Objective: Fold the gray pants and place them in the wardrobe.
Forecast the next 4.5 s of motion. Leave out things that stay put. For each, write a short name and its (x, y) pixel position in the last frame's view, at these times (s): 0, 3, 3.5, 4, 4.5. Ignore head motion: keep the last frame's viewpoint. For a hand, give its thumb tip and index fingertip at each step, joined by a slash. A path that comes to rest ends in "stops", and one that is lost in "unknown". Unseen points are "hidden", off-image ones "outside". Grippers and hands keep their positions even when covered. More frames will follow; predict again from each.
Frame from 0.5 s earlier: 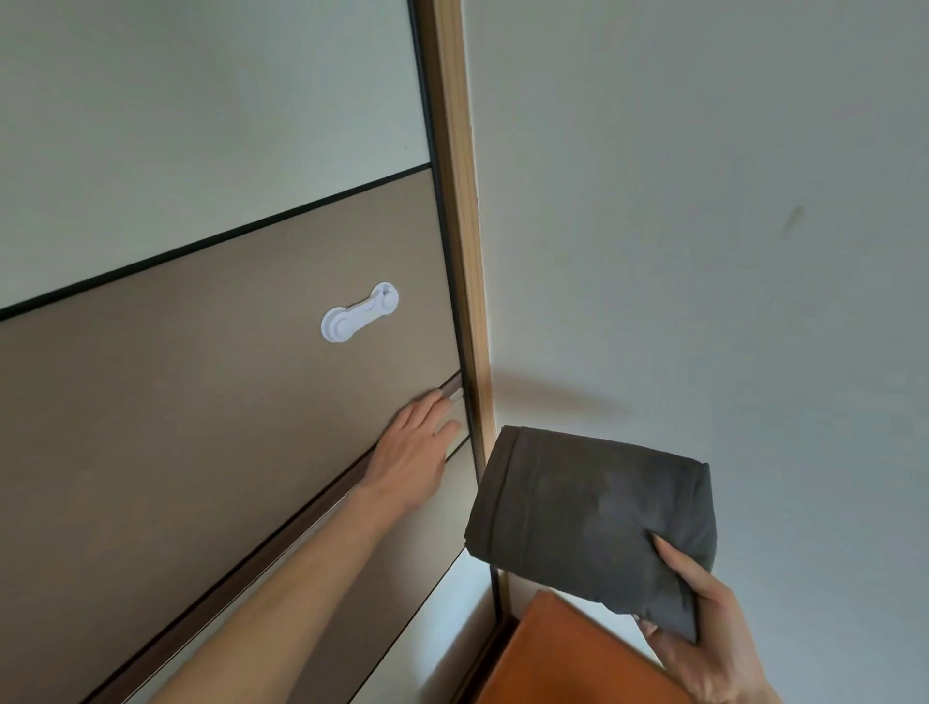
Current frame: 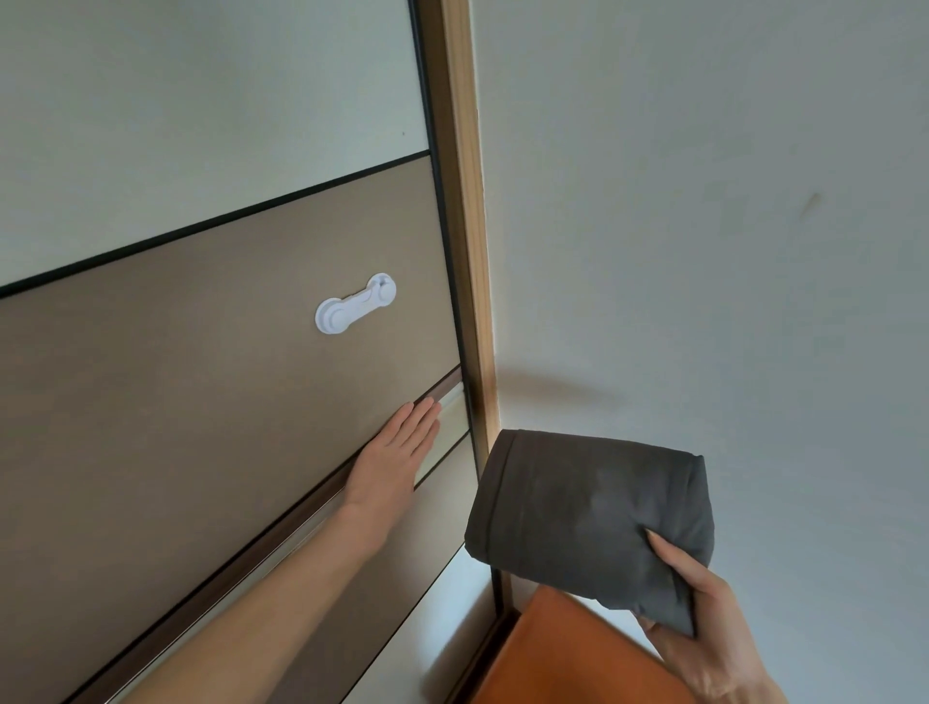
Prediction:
folded dark gray pants: (589, 520) hidden hidden (299, 692) (283, 680)
brown and white sliding wardrobe door: (239, 380) hidden hidden outside outside

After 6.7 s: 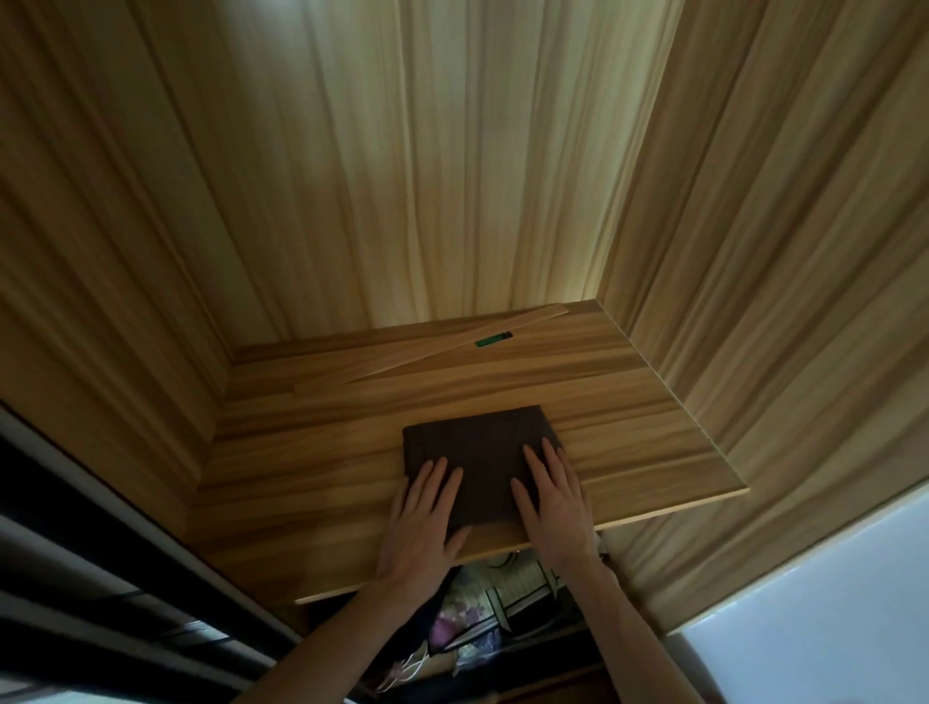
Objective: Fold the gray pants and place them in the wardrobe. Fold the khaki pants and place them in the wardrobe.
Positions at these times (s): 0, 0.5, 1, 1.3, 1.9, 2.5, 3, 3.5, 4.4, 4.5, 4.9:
left hand: (471, 522)/(455, 465) (454, 540)/(436, 471) (373, 620)/(385, 515) outside/(394, 646) unknown
right hand: (515, 479)/(528, 446) (516, 523)/(535, 480) (478, 668)/(544, 590) outside unknown

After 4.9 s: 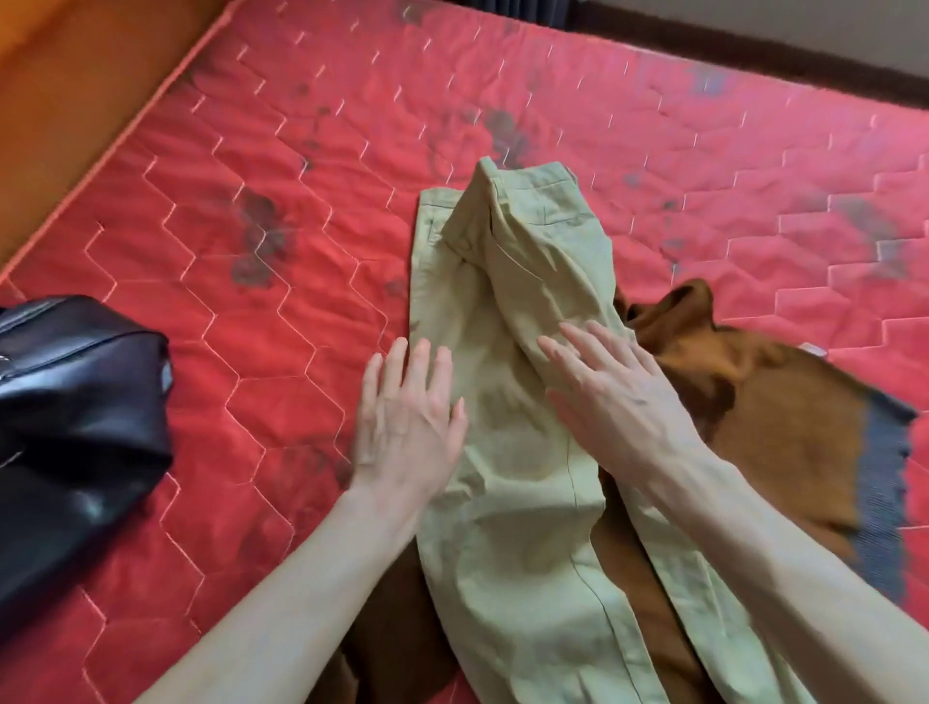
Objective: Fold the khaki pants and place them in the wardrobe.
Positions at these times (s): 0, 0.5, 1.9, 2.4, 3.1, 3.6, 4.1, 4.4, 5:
khaki pants: (530, 428) (536, 426) (633, 599) (623, 623) hidden hidden hidden hidden hidden
left hand: (453, 404)/(431, 355) (445, 359)/(415, 323) (417, 524)/(406, 507) (474, 463)/(466, 453) unknown
right hand: (557, 398)/(552, 346) (549, 308)/(558, 259) (469, 595)/(478, 544) (710, 626)/(689, 617) unknown

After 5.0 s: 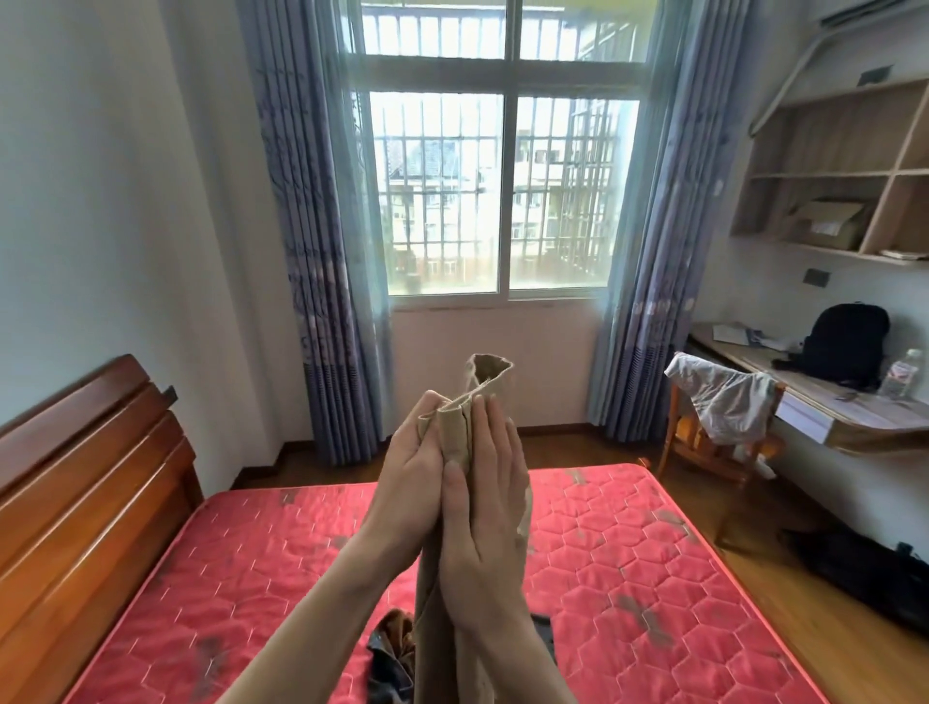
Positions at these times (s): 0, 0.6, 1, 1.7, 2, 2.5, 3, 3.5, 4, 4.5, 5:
khaki pants: (457, 588) (442, 582) (463, 590) (490, 630) (484, 624) (504, 622) (618, 636) (766, 600) (679, 438) (676, 399) (648, 614)
left hand: (456, 414)/(469, 436) (444, 412)/(421, 426) (422, 401)/(407, 396) (414, 473)/(440, 446) (423, 515)/(442, 499) (470, 493)/(468, 475) (641, 501)/(631, 473) (792, 441)/(776, 436) (674, 296)/(680, 287) (690, 346)/(688, 341) outside/(675, 686)
right hand: (464, 461)/(478, 400) (494, 455)/(493, 404) (514, 414)/(505, 415) (511, 471)/(503, 458) (507, 476)/(510, 464) (558, 485)/(558, 481) (721, 493)/(718, 493) (861, 436)/(842, 434) (751, 276)/(742, 289) (774, 338)/(761, 332) outside/(770, 691)

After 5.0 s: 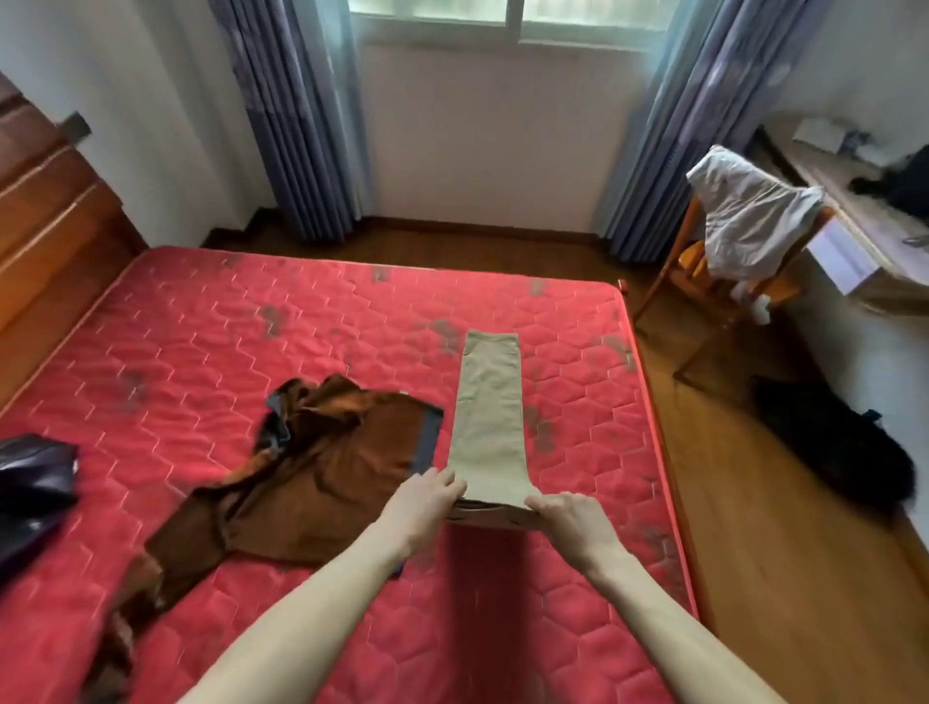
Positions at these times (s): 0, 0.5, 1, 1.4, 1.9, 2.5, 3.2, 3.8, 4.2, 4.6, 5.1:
khaki pants: (491, 433) (483, 521) (483, 536) (484, 570) (484, 570) (484, 570) (484, 570) (483, 576) (482, 562) (484, 557) (482, 552)
left hand: (426, 521)/(451, 501) (417, 667)/(436, 656) outside (464, 666)/(464, 631) (446, 689)/(459, 649) outside/(449, 687) (421, 698)/(453, 689) (443, 694)/(457, 665) (437, 648)/(450, 643) (440, 630)/(439, 663) (452, 638)/(456, 609)
right hand: (553, 537)/(546, 527) outside/(531, 691) outside (476, 662)/(478, 627) (498, 677)/(500, 638) outside/(460, 677) outside/(501, 697) outside/(491, 678) (512, 660)/(522, 684) (521, 648)/(529, 680) (494, 641)/(499, 612)

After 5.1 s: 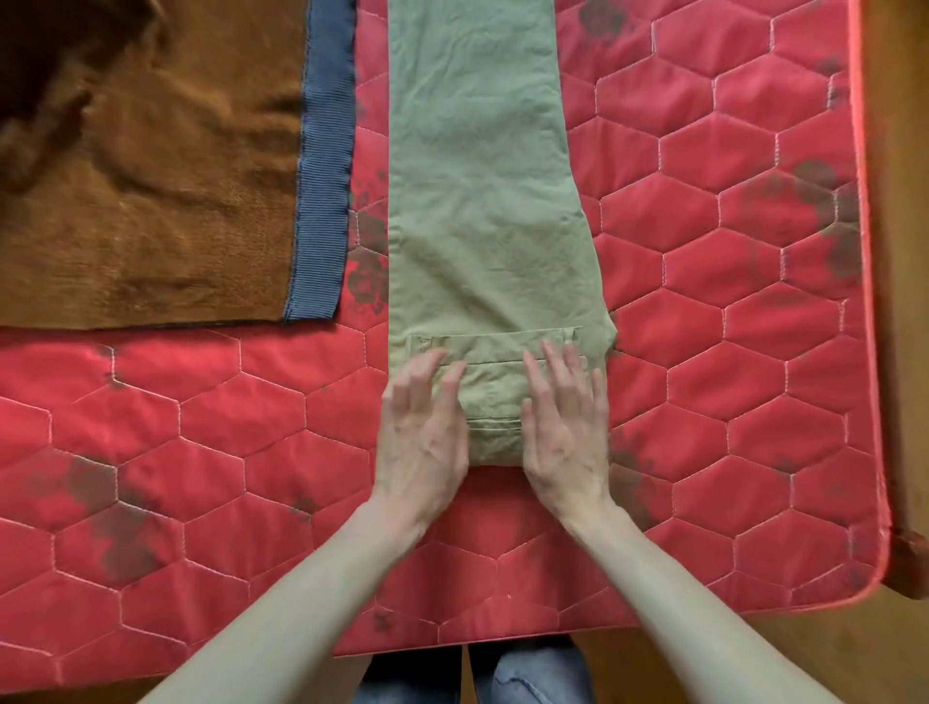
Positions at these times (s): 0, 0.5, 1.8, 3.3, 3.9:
khaki pants: (491, 254) (491, 254) (491, 300) (486, 285) (488, 295)
left hand: (452, 406)/(452, 359) (455, 413)/(455, 353) (423, 430)/(411, 396) (449, 374)/(456, 313) (381, 373)/(407, 313)
right hand: (532, 398)/(535, 352) (538, 413)/(536, 348) (556, 425)/(562, 404) (522, 365)/(515, 308) (599, 417)/(576, 331)

